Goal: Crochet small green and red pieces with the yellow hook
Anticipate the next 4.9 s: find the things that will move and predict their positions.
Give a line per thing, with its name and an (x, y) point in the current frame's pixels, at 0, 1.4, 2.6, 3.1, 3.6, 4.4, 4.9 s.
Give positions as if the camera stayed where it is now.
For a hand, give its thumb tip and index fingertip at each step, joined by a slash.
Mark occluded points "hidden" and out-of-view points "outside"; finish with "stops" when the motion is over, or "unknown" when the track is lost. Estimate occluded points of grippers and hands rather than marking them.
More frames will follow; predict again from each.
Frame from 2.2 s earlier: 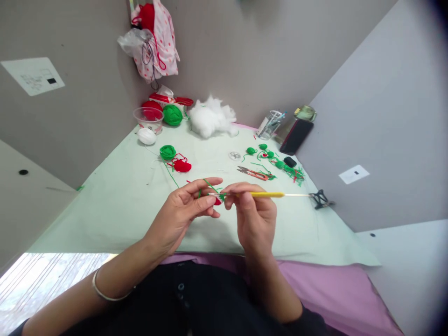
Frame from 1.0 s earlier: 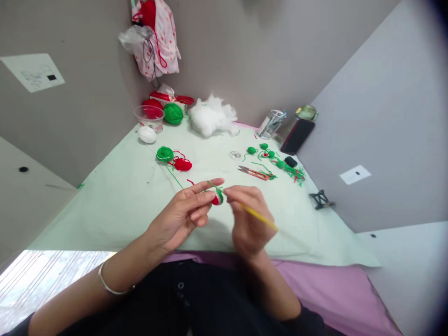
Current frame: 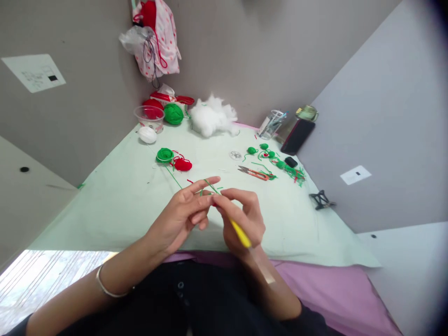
yellow crochet hook: (239, 232) (266, 188) (266, 208) (264, 193) (264, 187) (272, 198) (276, 198)
right hand: (223, 206)/(213, 199) (248, 189)/(234, 193) (238, 197)/(230, 192) (241, 191)/(233, 189) (248, 187)/(236, 192) (248, 194)/(235, 194) (246, 192)/(235, 189)

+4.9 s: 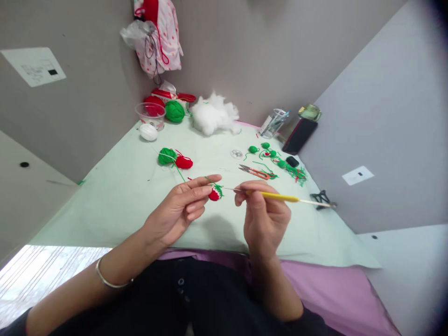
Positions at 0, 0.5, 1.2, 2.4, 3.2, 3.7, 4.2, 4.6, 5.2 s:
yellow crochet hook: (277, 197) (264, 184) (229, 242) (262, 203) (271, 205) (270, 194) (274, 197) (275, 191) (262, 194)
red, white and green crochet piece: (215, 193) (220, 201) (215, 197) (217, 198) (215, 196) (220, 199) (214, 197) (215, 197) (227, 212)
left hand: (219, 190)/(223, 180) (222, 196)/(225, 180) (219, 196)/(217, 174) (229, 200)/(224, 174) (224, 189)/(225, 177) (226, 194)/(225, 174) (225, 190)/(226, 176) (225, 191)/(228, 181) (231, 205)/(233, 189)
right hand: (247, 191)/(236, 187) (250, 185)/(237, 190) (218, 207)/(207, 203) (238, 194)/(229, 189) (241, 196)/(231, 190) (247, 189)/(238, 189) (244, 192)/(235, 188) (250, 188)/(241, 187) (237, 188)/(229, 185)

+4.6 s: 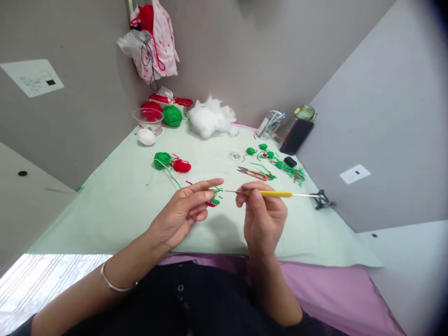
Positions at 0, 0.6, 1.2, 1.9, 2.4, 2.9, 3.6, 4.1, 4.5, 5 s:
yellow crochet hook: (272, 193) (259, 196) (255, 213) (265, 187) (257, 227) (238, 244) (265, 215) (266, 214) (266, 215) (268, 218)
red, white and green crochet piece: (213, 201) (225, 215) (219, 213) (216, 216) (209, 201) (217, 198) (221, 202) stops
left hand: (223, 195)/(226, 184) (229, 208)/(231, 192) (221, 193)/(223, 181) (226, 201)/(227, 187) (213, 187)/(210, 171) (216, 191)/(211, 173) (222, 202)/(224, 184) (222, 204)/(224, 193) (222, 207)/(224, 194) (225, 207)/(222, 198)
right hand: (247, 191)/(238, 190) (234, 191)/(227, 189) (233, 200)/(225, 195) (245, 183)/(238, 183) (228, 215)/(221, 209) (221, 217)/(214, 208) (241, 210)/(232, 207) (241, 208)/(232, 205) (241, 208)/(234, 205) (243, 209)/(236, 205)

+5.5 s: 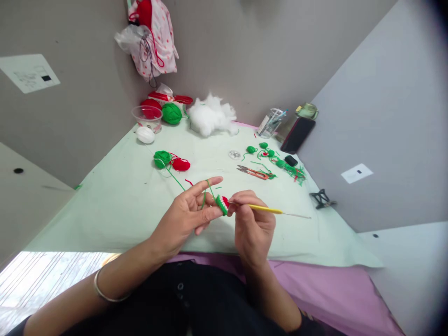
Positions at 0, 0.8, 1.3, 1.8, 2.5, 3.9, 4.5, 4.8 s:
yellow crochet hook: (262, 208) (266, 214) (267, 205) (260, 215) (152, 121) (247, 203) (244, 206) (247, 204)
red, white and green crochet piece: (223, 204) (222, 201) (218, 205) (220, 203) (114, 120) (211, 198) (214, 198) (219, 194)
orange thread snips: (253, 172) (253, 172) (253, 172) (253, 172) (247, 165) (210, 167) stops
left hand: (228, 208)/(223, 179) (224, 197)/(227, 178) (222, 204)/(231, 197) (220, 192)/(227, 187) (122, 121)/(114, 106) (217, 190)/(215, 177) (214, 197)/(210, 178) (215, 190)/(214, 176)
right hand: (241, 204)/(236, 203) (244, 206)/(235, 204) (246, 203)/(236, 204) (232, 202)/(225, 198) (251, 167)/(245, 168) (221, 198)/(214, 190) (217, 201)/(222, 195) (220, 198)/(227, 194)

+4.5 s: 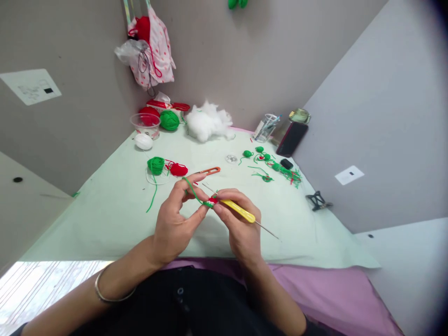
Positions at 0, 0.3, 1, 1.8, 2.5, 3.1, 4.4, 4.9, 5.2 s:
yellow crochet hook: (239, 210) (243, 208) (244, 210) (245, 203) (238, 201) stops
red, white and green crochet piece: (211, 203) (216, 198) (214, 209) (218, 214) (218, 210) (219, 212) (219, 212) (218, 214) (221, 212)
left hand: (211, 201)/(207, 183) (211, 194)/(211, 181) (220, 207)/(213, 207) (220, 208)/(214, 212) (220, 204)/(214, 210) (213, 203)/(210, 200) (216, 205)/(211, 207) (206, 196)/(202, 193) (198, 188)/(197, 182)
right hand: (213, 206)/(218, 199) (217, 203)/(223, 199) (215, 208)/(219, 207) (222, 207)/(227, 207) (223, 202)/(227, 200) (224, 202)/(225, 199) (224, 204)/(226, 202) stops

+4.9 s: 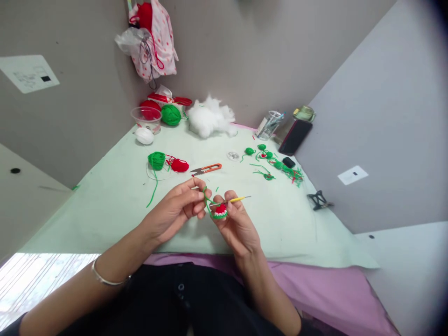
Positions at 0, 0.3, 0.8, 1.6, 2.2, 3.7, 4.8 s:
yellow crochet hook: (234, 200) (237, 198) (233, 198) (247, 199) (242, 202) (239, 217) (246, 216)
red, white and green crochet piece: (219, 211) (223, 209) (220, 211) (218, 197) (217, 199) (214, 199) (215, 203)
left hand: (208, 192)/(203, 190) (200, 184)/(199, 178) (200, 180)/(199, 183) (210, 198)/(216, 194) (213, 200)/(212, 194) (214, 197)/(211, 197) (218, 203)/(209, 197)
right hand: (226, 203)/(228, 199) (229, 202)/(230, 198) (224, 202)/(224, 200) (223, 192)/(223, 190) (217, 196)/(219, 192) (216, 202)/(217, 199) (222, 204)/(222, 198)

